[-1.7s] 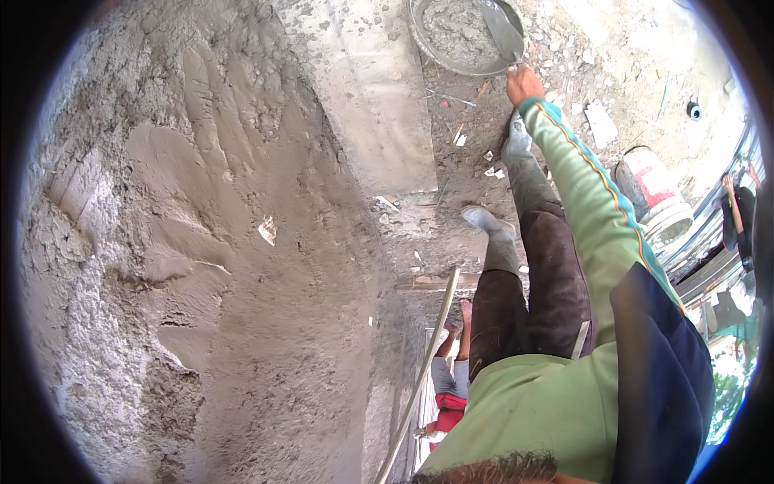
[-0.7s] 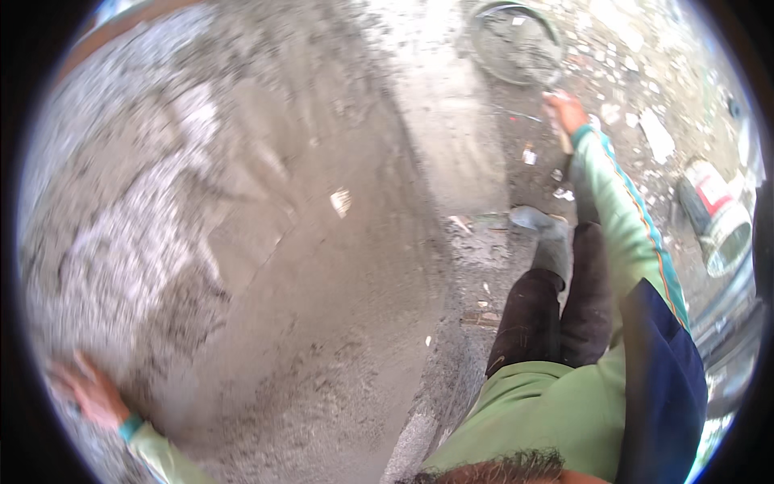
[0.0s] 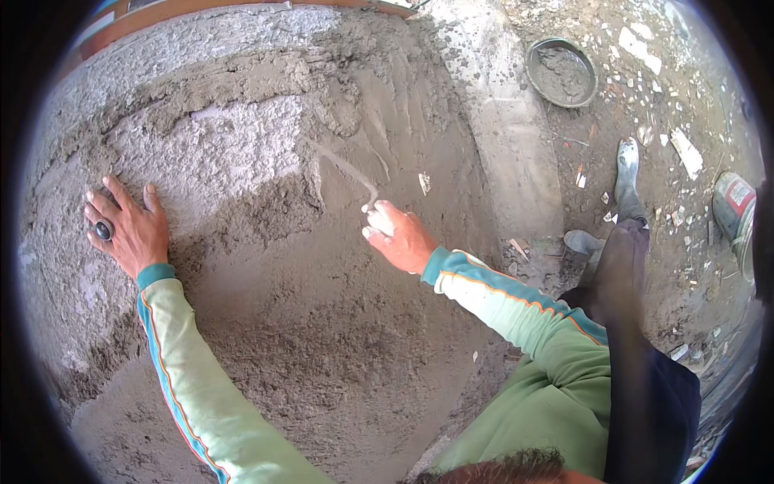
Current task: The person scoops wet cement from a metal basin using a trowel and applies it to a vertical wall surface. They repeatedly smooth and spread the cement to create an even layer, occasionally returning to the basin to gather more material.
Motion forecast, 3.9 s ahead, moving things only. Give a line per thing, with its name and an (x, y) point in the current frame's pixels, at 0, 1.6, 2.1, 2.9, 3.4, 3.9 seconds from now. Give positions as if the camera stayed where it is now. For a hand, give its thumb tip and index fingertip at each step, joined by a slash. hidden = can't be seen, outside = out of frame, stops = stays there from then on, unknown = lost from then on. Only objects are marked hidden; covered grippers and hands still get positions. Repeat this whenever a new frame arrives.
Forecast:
pointed steel trowel with pale wooden handle: (354, 173) (580, 77) (561, 86) (574, 59) (359, 137) (354, 91)
right hand: (373, 222)/(378, 199) (587, 93)/(591, 92) (562, 97)/(563, 107) (561, 96)/(560, 83) (373, 182)/(382, 165) (383, 96)/(385, 118)

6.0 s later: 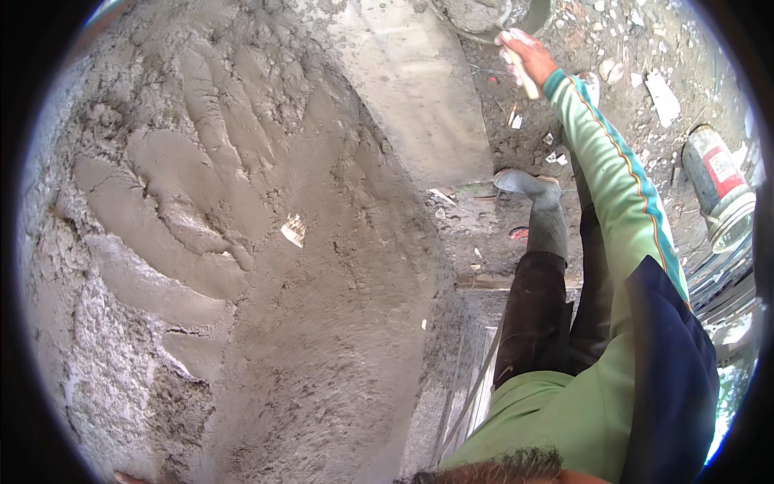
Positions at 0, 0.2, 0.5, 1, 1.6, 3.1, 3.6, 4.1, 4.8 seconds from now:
pointed steel trowel with pale wooden handle: (495, 19) (510, 18) (592, 4) (59, 225) outside (524, 41) outside (315, 92) outside
right hand: (502, 38)/(499, 45) (516, 45)/(519, 51) (555, 66)/(542, 36) (119, 277)/(110, 223) (530, 19)/(535, 22) (535, 89)/(524, 99) (270, 39)/(289, 8) (337, 144)/(346, 145) (500, 23)/(507, 13)

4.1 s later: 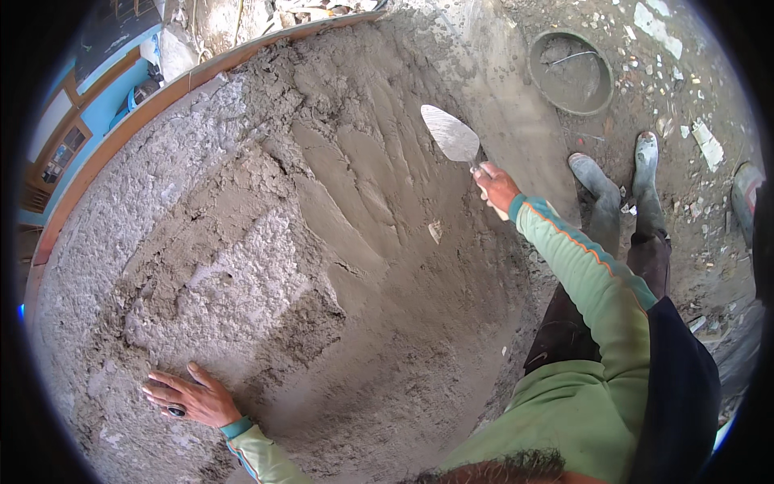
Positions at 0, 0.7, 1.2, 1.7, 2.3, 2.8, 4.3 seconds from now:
pointed steel trowel with pale wooden handle: (458, 140) (578, 67) (569, 99) (587, 114) (406, 174) (367, 122) (476, 133)
right hand: (472, 176)/(475, 179) (573, 95)/(577, 86) (589, 128)/(584, 122) (607, 151)/(597, 143) (427, 228)/(429, 208) (403, 141)/(403, 155) (490, 166)/(495, 161)

